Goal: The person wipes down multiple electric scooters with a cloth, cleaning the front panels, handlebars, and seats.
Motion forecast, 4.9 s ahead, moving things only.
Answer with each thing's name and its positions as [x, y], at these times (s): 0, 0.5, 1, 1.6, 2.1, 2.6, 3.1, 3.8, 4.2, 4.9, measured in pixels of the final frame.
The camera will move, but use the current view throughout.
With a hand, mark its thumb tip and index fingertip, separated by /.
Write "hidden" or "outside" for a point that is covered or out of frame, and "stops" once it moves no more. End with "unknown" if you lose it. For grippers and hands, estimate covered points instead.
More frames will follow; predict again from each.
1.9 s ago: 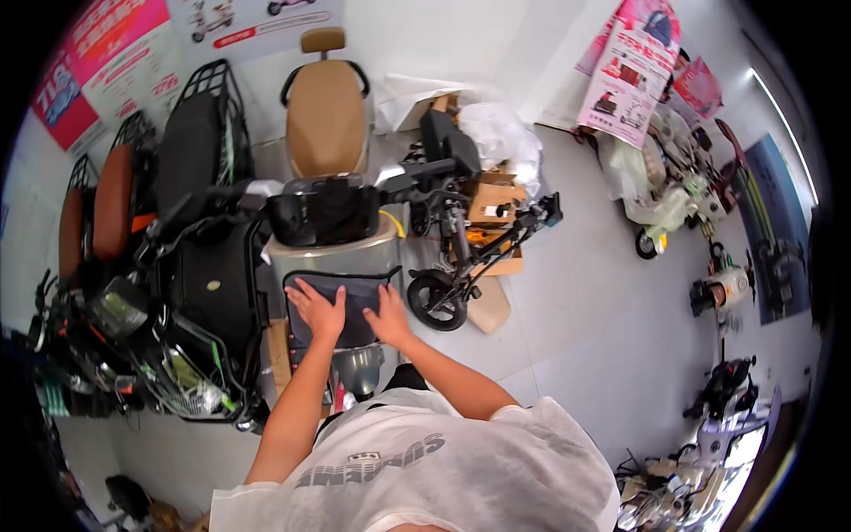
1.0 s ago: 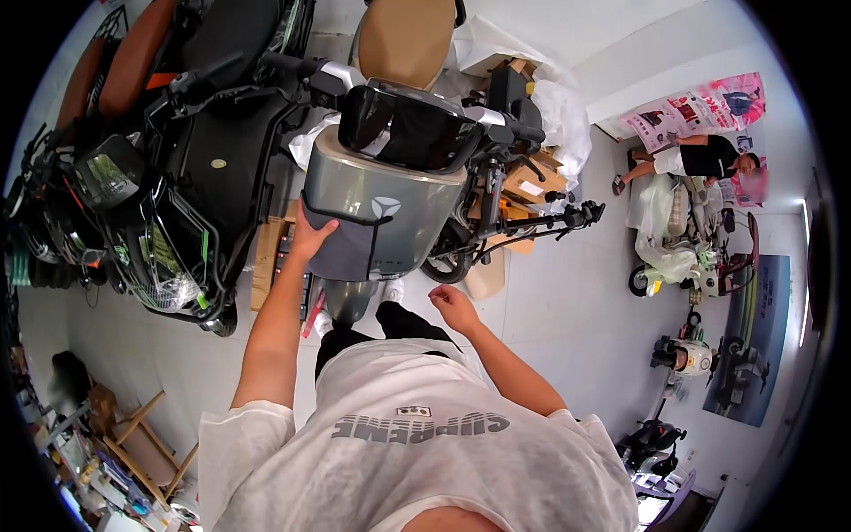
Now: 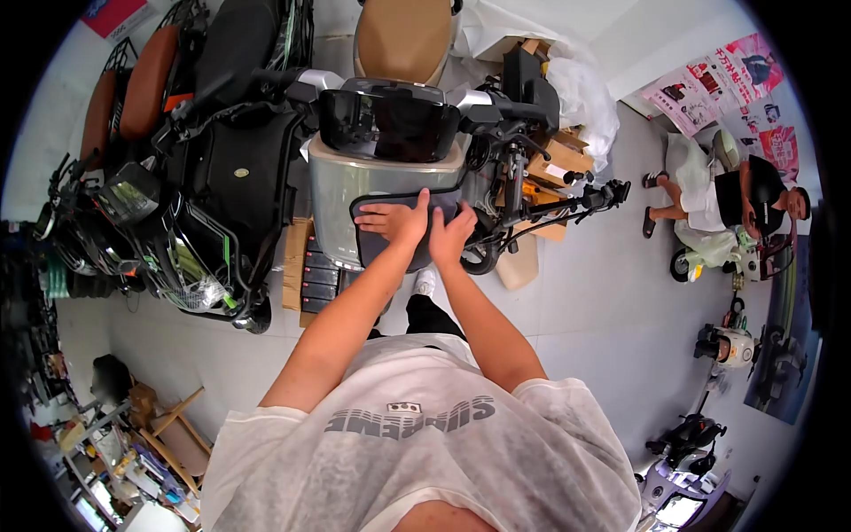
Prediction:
gray and yellow cleaning cloth: [406, 226] [412, 232] [409, 247] [381, 251] [366, 258] [415, 252] [432, 225] [439, 228] [504, 202] [512, 155]
left hand: [426, 191]/[359, 210] [423, 231]/[371, 220] [427, 251]/[380, 234] [394, 249]/[333, 237] [365, 250]/[309, 231] [419, 241]/[363, 258] [424, 244]/[419, 233] [403, 131]/[391, 80] stops
right hand: [438, 210]/[463, 202] [452, 203]/[456, 206] [447, 222]/[434, 225] [404, 243]/[388, 248] [435, 280]/[422, 287] [432, 262]/[423, 269] [450, 208]/[440, 202] [452, 207]/[440, 205] [535, 214]/[523, 195] [518, 146]/[526, 136]

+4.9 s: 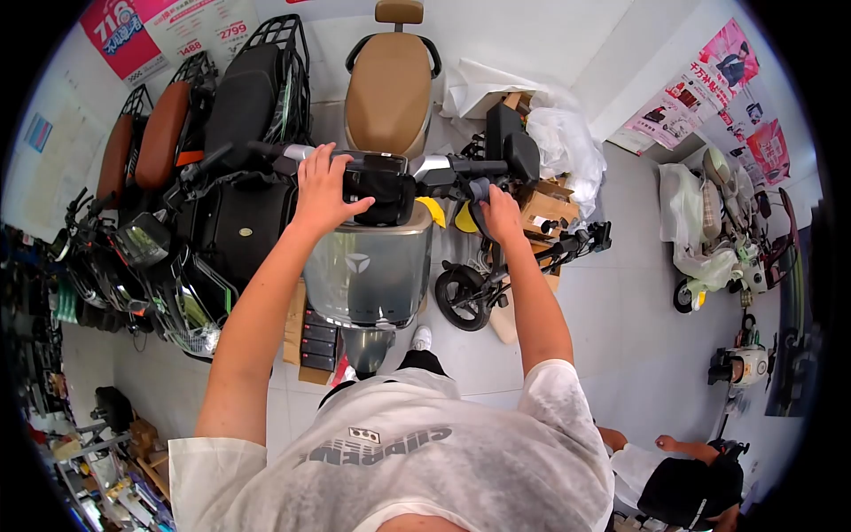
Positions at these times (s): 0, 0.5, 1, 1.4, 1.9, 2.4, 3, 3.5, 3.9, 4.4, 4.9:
gray and yellow cleaning cloth: [477, 211] [469, 196] [486, 203] [472, 201] [471, 199] [468, 205] [510, 196] [495, 170] [500, 157] [484, 172] [484, 178]
right hand: [483, 202]/[490, 192] [473, 208]/[478, 198] [502, 209]/[500, 199] [477, 209]/[476, 194] [460, 209]/[460, 193] [471, 201]/[476, 194] [516, 195]/[520, 182] [496, 177]/[499, 153] [500, 162]/[507, 139] [490, 176]/[494, 157] [475, 160]/[469, 161]

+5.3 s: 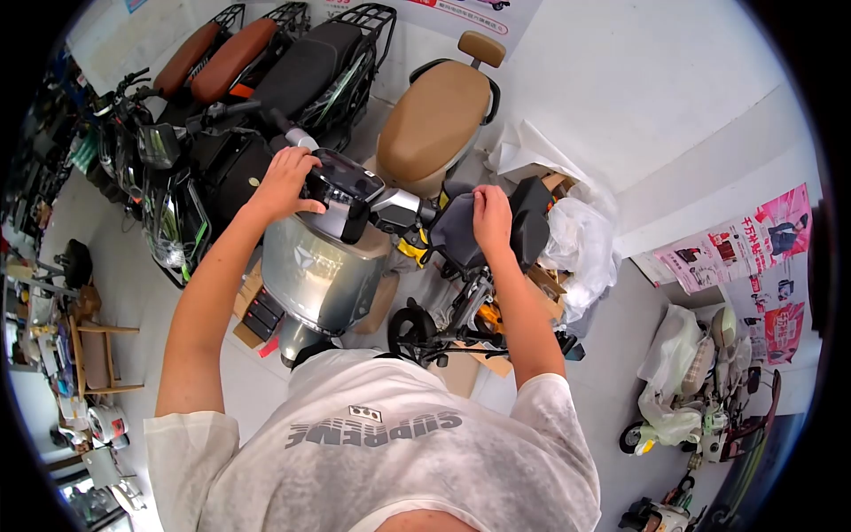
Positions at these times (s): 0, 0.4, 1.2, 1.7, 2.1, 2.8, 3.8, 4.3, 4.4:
gray and yellow cleaning cloth: [457, 229] [452, 238] [458, 240] [502, 223] [332, 173] [367, 168] [279, 135] [271, 121] [276, 122]
left hand: [320, 209]/[318, 163] [319, 209]/[318, 162] [319, 208]/[316, 162] [320, 209]/[318, 163] [322, 216]/[272, 166] [322, 265]/[283, 218] [321, 263]/[287, 218] unknown
right hand: [475, 195]/[476, 194] [450, 231]/[458, 207] [467, 243]/[476, 222] [521, 193]/[517, 191] [334, 172]/[345, 175] [370, 174]/[378, 179] [280, 131]/[289, 125] [267, 123]/[285, 121] [276, 126]/[293, 119]

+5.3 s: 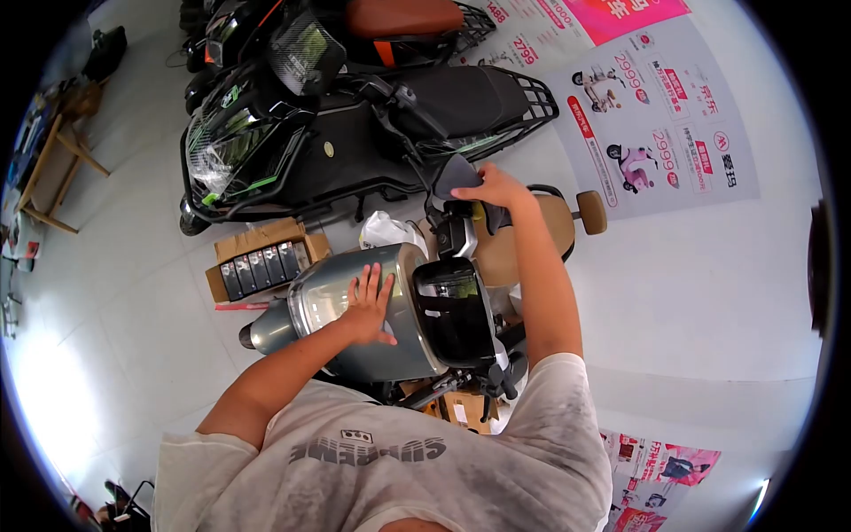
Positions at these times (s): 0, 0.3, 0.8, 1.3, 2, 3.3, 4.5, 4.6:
gray and yellow cleaning cloth: [463, 185] [476, 204] [487, 179] [454, 180] [450, 165] [448, 178] [440, 208] [443, 210]
right hand: [458, 193]/[485, 174] [483, 209]/[494, 193] [501, 151]/[496, 163] [461, 171]/[473, 173] [455, 171]/[473, 166] [449, 162]/[457, 169] [434, 215]/[437, 220] [443, 179]/[447, 181]

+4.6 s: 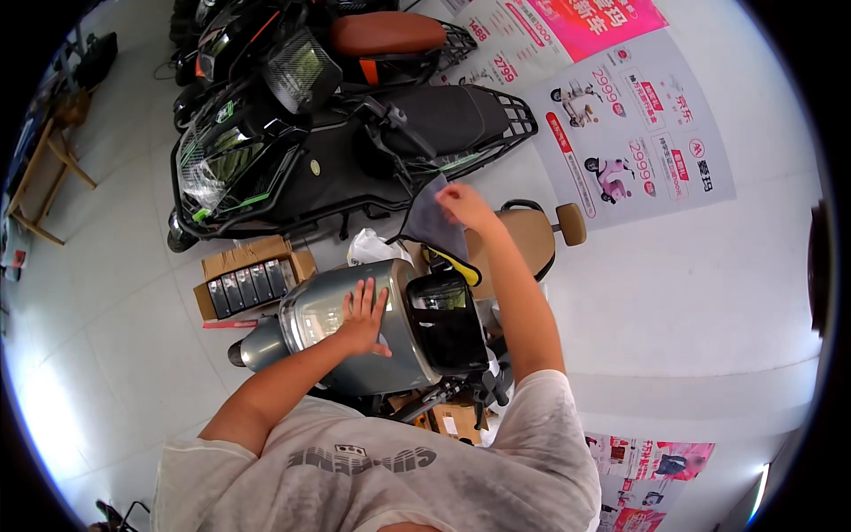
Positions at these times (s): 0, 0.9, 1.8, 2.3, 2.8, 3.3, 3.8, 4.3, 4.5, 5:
gray and yellow cleaning cloth: [433, 226] [427, 208] [523, 316] [482, 495] outside outside outside outside outside outside
right hand: [434, 196]/[436, 198] [430, 202]/[449, 197] [529, 321]/[535, 319] [484, 503]/[485, 494] outside outside outside outside outside outside

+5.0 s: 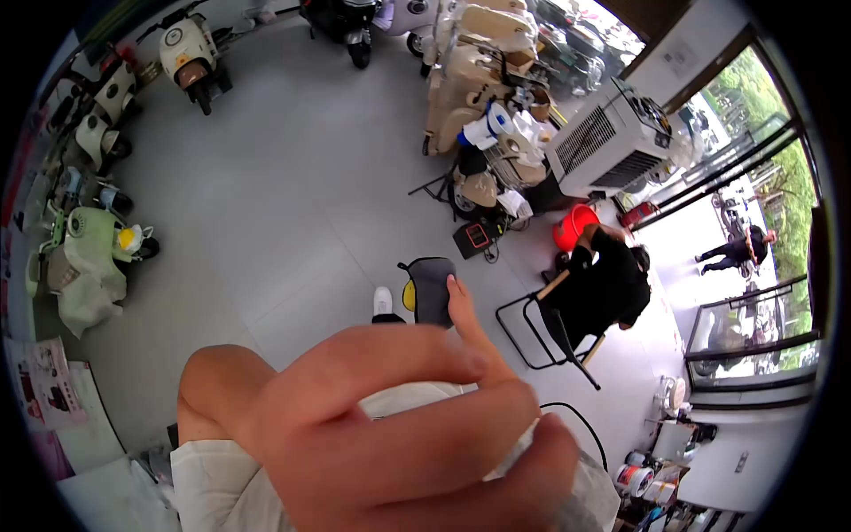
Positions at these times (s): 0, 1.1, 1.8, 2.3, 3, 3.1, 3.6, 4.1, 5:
gray and yellow cleaning cloth: [429, 290] [314, 44] outside outside outside outside outside outside outside
left hand: [475, 427]/[497, 455] [301, 43]/[302, 51] outside/[342, 4] outside outside outside outside outside outside
right hand: [447, 276]/[440, 278] [326, 27]/[322, 37] outside outside outside outside outside outside outside

